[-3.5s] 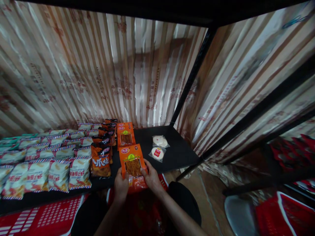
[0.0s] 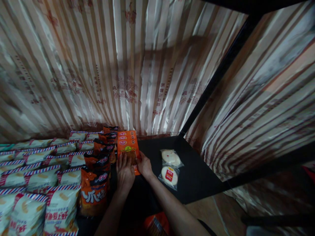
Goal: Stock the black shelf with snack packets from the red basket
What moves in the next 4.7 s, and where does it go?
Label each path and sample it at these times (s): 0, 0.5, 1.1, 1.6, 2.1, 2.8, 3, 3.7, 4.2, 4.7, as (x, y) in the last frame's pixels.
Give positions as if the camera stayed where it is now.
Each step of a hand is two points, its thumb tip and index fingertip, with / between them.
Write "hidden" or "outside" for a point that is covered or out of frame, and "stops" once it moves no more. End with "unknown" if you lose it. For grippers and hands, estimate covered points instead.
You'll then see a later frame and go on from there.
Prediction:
right hand: (138, 159)/(135, 153) (138, 159)/(138, 151) (138, 159)/(137, 154) (137, 158)/(138, 154) (134, 153)/(131, 147) (123, 151)/(122, 144) (123, 151)/(121, 144) (121, 153)/(119, 147) (122, 153)/(120, 147) (123, 153)/(119, 150)

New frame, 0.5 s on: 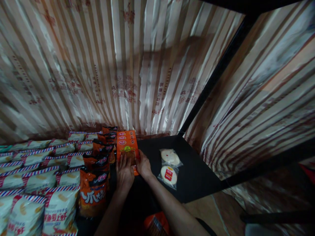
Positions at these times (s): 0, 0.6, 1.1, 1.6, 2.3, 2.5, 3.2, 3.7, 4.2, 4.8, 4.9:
right hand: (137, 159)/(138, 150) (137, 159)/(137, 154) (137, 158)/(137, 154) (133, 153)/(130, 147) (123, 151)/(122, 144) (123, 151)/(121, 144) (121, 153)/(119, 148) (122, 153)/(119, 148) (122, 153)/(118, 150) (124, 153)/(119, 152) (125, 151)/(120, 149)

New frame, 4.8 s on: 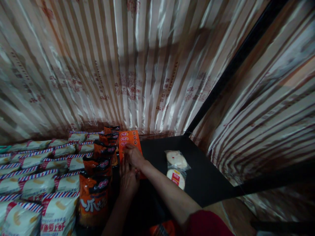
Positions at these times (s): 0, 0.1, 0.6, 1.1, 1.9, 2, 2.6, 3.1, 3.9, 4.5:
right hand: (126, 155)/(122, 153) (128, 153)/(123, 150) (141, 141)/(139, 140) (140, 140)/(139, 139) (139, 140)/(138, 141) (139, 140)/(138, 141) (138, 139)/(138, 141) (139, 139)/(138, 140) stops

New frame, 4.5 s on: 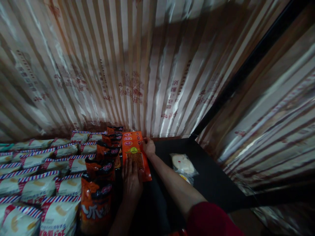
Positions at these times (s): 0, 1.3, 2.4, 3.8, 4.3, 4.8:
left hand: (138, 171)/(135, 162) (139, 172)/(138, 164) outside outside unknown
right hand: (143, 142)/(143, 140) (147, 146)/(145, 144) (168, 234)/(156, 229) outside outside outside

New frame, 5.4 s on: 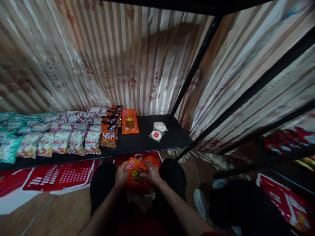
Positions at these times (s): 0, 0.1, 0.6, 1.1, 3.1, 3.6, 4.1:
orange snack stick packet: (136, 173) (136, 173) (139, 171) (139, 170) (141, 163) (141, 163) (140, 160)
left hand: (129, 167)/(130, 164) (129, 166)/(130, 165) (131, 163)/(131, 164) (130, 161)/(129, 160) (133, 167)/(132, 162) (134, 168)/(135, 160) (137, 164)/(137, 160)
right hand: (141, 174)/(142, 166) (141, 174)/(141, 171) (144, 171)/(145, 176) (144, 169)/(144, 173) (144, 162)/(144, 163) (144, 163)/(143, 163) (140, 164)/(139, 164)

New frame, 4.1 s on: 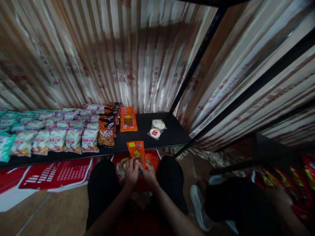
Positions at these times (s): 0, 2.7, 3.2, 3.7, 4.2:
orange snack stick packet: (138, 158) (134, 159) (133, 146) (132, 138) (131, 136)
left hand: (135, 161)/(136, 158) (131, 159)/(130, 158) (126, 149)/(126, 145) (125, 140)/(123, 134) (125, 138)/(123, 134)
right hand: (138, 162)/(137, 162) (142, 159)/(141, 160) (141, 146)/(139, 145) (139, 137)/(140, 133) (139, 136)/(137, 132)

